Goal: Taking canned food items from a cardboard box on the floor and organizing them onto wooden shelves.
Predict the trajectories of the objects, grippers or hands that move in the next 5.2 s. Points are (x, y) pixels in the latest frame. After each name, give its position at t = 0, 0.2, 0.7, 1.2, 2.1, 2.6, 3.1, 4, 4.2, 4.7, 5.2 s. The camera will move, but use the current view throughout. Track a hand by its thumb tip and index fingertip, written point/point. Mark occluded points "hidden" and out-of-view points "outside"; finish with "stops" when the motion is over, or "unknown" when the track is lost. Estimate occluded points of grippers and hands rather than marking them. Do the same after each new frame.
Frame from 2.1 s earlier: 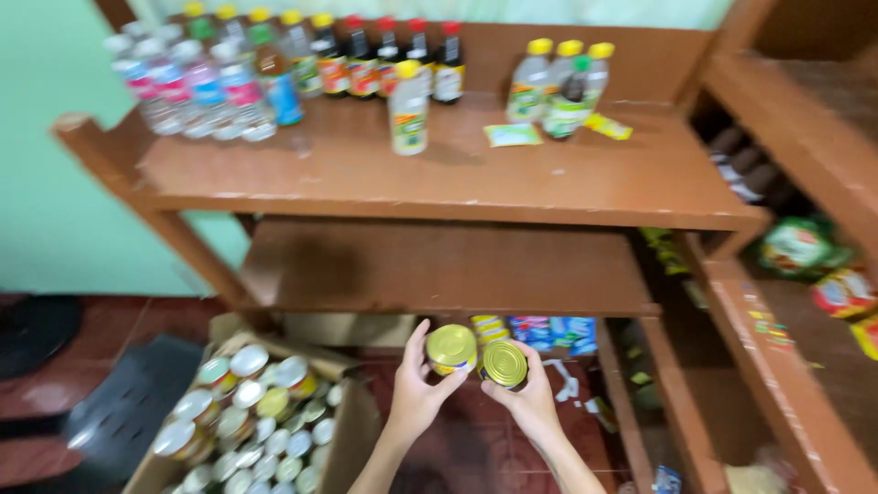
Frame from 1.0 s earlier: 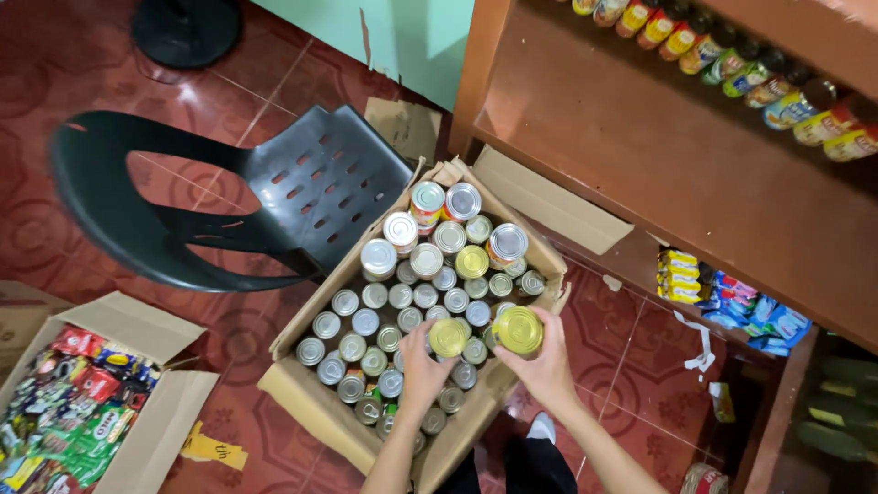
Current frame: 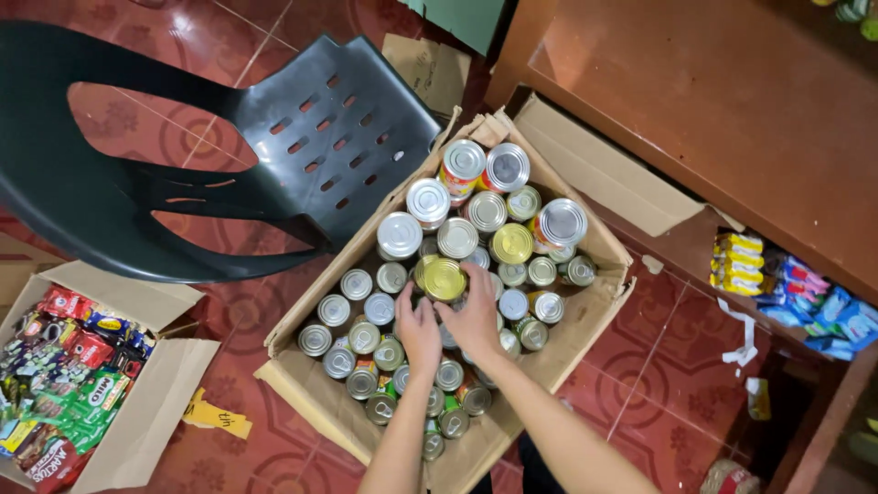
short can with gold lid: (443, 280) (435, 275) (422, 270) stops
left hand: (426, 302)/(411, 282) (426, 295)/(414, 282) (434, 309)/(417, 292) (632, 364)/(632, 336) outside unknown
right hand: (437, 304)/(462, 265) (438, 305)/(456, 272) (473, 343)/(469, 299) (659, 432)/(684, 382) outside unknown

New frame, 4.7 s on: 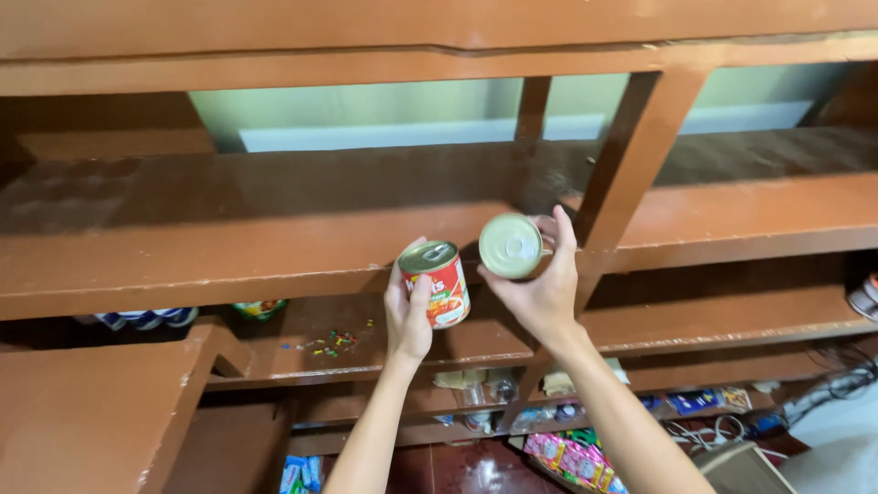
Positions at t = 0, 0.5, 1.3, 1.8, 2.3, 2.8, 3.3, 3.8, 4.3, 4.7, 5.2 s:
red Hunt's pull-tab can: (436, 284) (332, 344) outside outside hidden hidden outside outside outside stops
red Hunt's pull-tab can: (514, 247) (419, 318) outside outside hidden hidden outside outside outside outside outside
left hand: (427, 275)/(423, 242) (314, 340)/(311, 305) outside outside unknown
right hand: (485, 262)/(554, 211) (397, 327)/(417, 285) outside outside unknown

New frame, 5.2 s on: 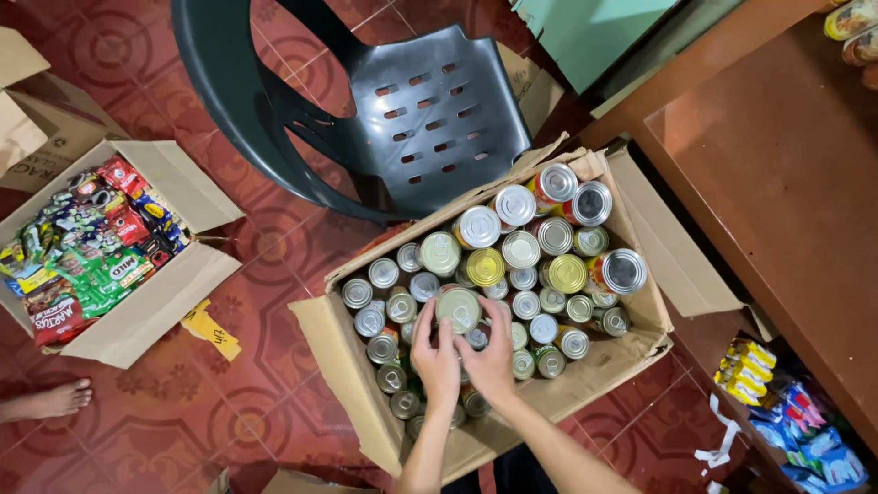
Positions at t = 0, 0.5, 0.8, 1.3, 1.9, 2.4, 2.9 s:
red Hunt's pull-tab can: (457, 310) (457, 293) (474, 308) hidden hidden hidden hidden
left hand: (445, 318)/(432, 297) (456, 311)/(429, 286) (468, 340)/(441, 311) (625, 346)/(616, 306) outside outside outside
right hand: (455, 336)/(479, 297) (459, 336)/(484, 286) (475, 357)/(497, 302) (644, 394)/(671, 342) outside outside outside

